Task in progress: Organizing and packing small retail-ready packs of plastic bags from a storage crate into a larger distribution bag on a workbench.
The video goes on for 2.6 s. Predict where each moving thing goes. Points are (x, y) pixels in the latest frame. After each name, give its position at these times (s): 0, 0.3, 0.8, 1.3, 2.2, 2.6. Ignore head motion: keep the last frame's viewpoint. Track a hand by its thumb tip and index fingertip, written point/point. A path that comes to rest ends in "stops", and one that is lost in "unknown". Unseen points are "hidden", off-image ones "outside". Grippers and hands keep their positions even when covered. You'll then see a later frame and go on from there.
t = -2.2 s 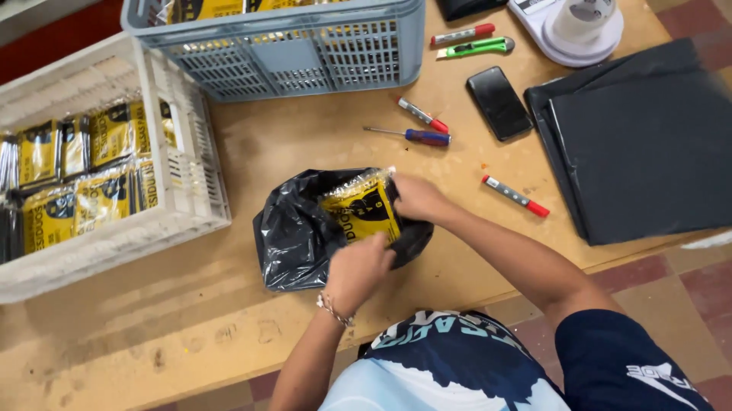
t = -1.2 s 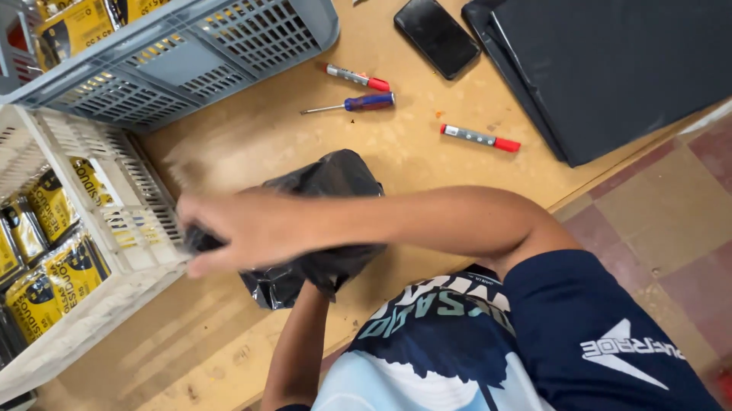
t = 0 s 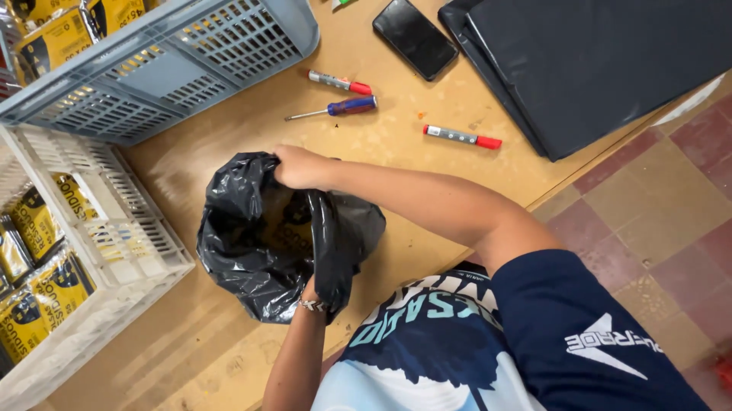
large black plastic bag: (288, 237) (283, 237) (277, 242) (278, 223) (283, 217) (257, 265)
bundle of yellow bag packs: (292, 223) (282, 232) (282, 235) (247, 287) outside outside
left hand: (344, 207)/(328, 190) (322, 218)/(301, 203) (319, 207)/(318, 185) (306, 254)/(297, 261) (273, 284)/(261, 277) (230, 279)/(196, 273)
right hand: (277, 173)/(269, 162) (272, 182)/(268, 169) (261, 194)/(263, 174) (292, 248)/(275, 238) (366, 214)/(356, 180) (260, 190)/(232, 176)

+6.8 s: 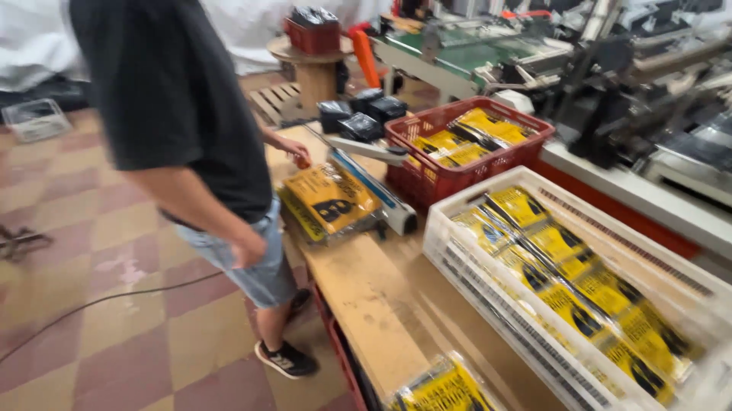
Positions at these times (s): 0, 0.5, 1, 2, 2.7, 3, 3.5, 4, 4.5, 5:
yellow pack of trash bags: (443, 390) (471, 387) (492, 384) (489, 394) outside outside (471, 357) outside outside outside
yellow pack of trash bags: hidden hidden hidden hidden hidden hidden hidden (459, 352) (459, 352) (473, 361)

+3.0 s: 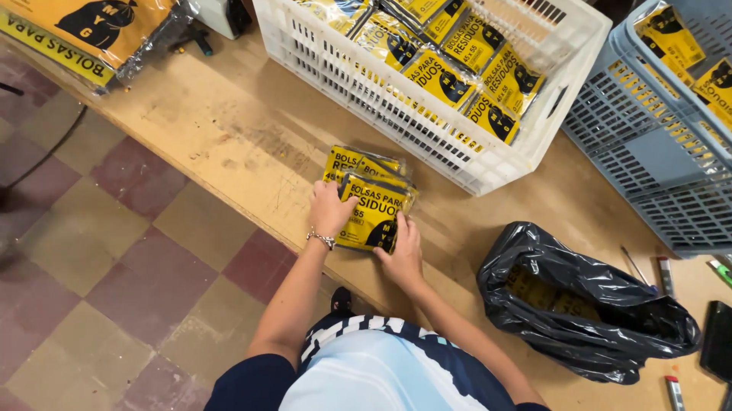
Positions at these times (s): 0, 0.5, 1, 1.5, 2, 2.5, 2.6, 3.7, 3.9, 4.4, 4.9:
yellow pack of trash bags: (373, 215) (348, 169) (385, 243) (399, 264) (396, 264) (396, 264) (396, 264) hidden hidden hidden hidden
yellow pack of trash bags: hidden hidden (330, 173) (330, 173) (347, 175) (360, 164) (377, 164) (402, 260) stops
yellow pack of trash bags: hidden hidden hidden hidden hidden (329, 135) (329, 135) (329, 135) (329, 135) (344, 148) (377, 141)
left hand: (357, 200)/(341, 190) (327, 160)/(314, 154) (359, 218)/(356, 208) (351, 201)/(338, 191) (324, 164)/(316, 160) (341, 152)/(328, 141) (360, 156)/(353, 150) (382, 222)/(366, 208) (323, 155)/(303, 145) (317, 155)/(305, 151) (354, 171)/(352, 152)
right hand: (374, 251)/(399, 211) (355, 200)/(374, 159) (414, 234)/(419, 232) (433, 267)/(449, 265) (366, 201)/(376, 183) (379, 192)/(386, 172) (393, 185)/(411, 163) (438, 270)/(458, 264) (428, 267)/(445, 257) (424, 260)/(432, 251) (422, 226)/(441, 202)

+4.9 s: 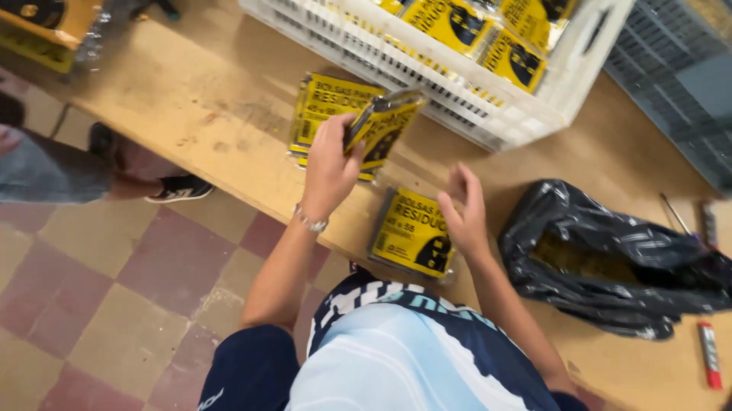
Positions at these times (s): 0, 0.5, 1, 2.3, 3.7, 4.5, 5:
yellow pack of trash bags: (383, 128) (438, 239) (429, 238) hidden hidden hidden hidden
yellow pack of trash bags: (332, 113) (332, 113) (332, 113) (420, 229) stops
left hand: (360, 142)/(356, 120) (413, 226)/(404, 216) (403, 240)/(393, 234) (405, 226)/(389, 221) (403, 229)/(400, 220) stops
right hand: (441, 193)/(460, 165) (494, 225)/(487, 234) (470, 239)/(463, 244) (457, 250)/(476, 240) (455, 253)/(466, 248) stops

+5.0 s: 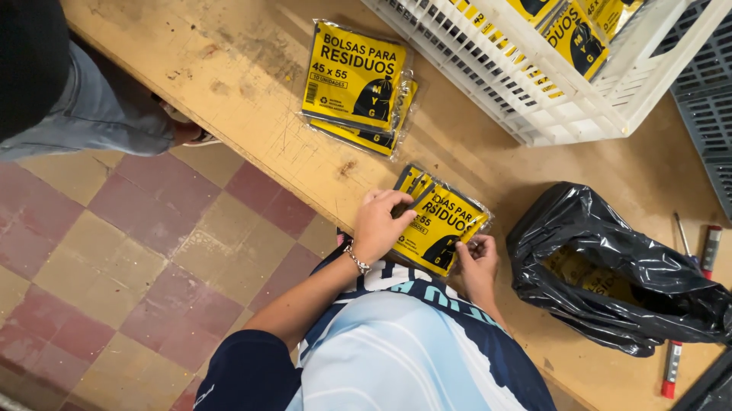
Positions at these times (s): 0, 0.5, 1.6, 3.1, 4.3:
yellow pack of trash bags: (355, 76) (355, 76) (384, 95) (429, 228) (429, 228)
yellow pack of trash bags: (366, 134) (366, 134) (366, 134) (362, 112) (380, 146)
yellow pack of trash bags: hidden hidden outside outside (419, 174)
left hand: (414, 213)/(413, 203) (415, 210)/(401, 189) (358, 85)/(354, 68) (324, 102)/(326, 105) (380, 173)/(387, 159)
right hand: (456, 243)/(468, 239) (455, 242)/(466, 239) (455, 217)/(475, 207) outside (487, 172)/(492, 161)

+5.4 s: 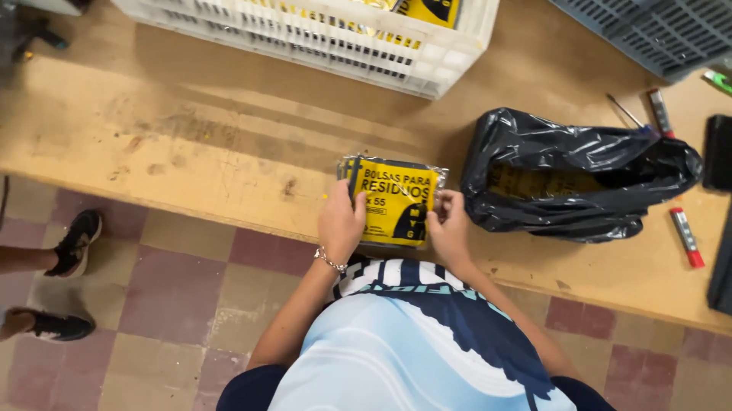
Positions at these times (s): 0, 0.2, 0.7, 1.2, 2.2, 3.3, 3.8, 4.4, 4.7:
large black plastic bag: (572, 177) (572, 177) (572, 177) (572, 177) (572, 177) (571, 188) (627, 175) (616, 146) (637, 145)
yellow pack of trash bags: (395, 202) (386, 203) (383, 203) (386, 205) (558, 218) (538, 175) (512, 153) (512, 142) (513, 136)
left hand: (366, 193)/(354, 184) (357, 196)/(336, 175) (352, 193)/(338, 174) (349, 257)/(336, 267) (559, 206)/(549, 175) (533, 163)/(550, 102) (638, 109)/(592, 75) (573, 165)/(563, 197) (587, 156)/(575, 196)
right hand: (424, 213)/(435, 197) (413, 206)/(442, 190) (401, 203)/(432, 189) (364, 190)/(388, 154) (586, 210)/(584, 189) (568, 168)/(562, 169) (536, 142)/(527, 146) (521, 150)/(532, 144) (521, 149)/(538, 145)

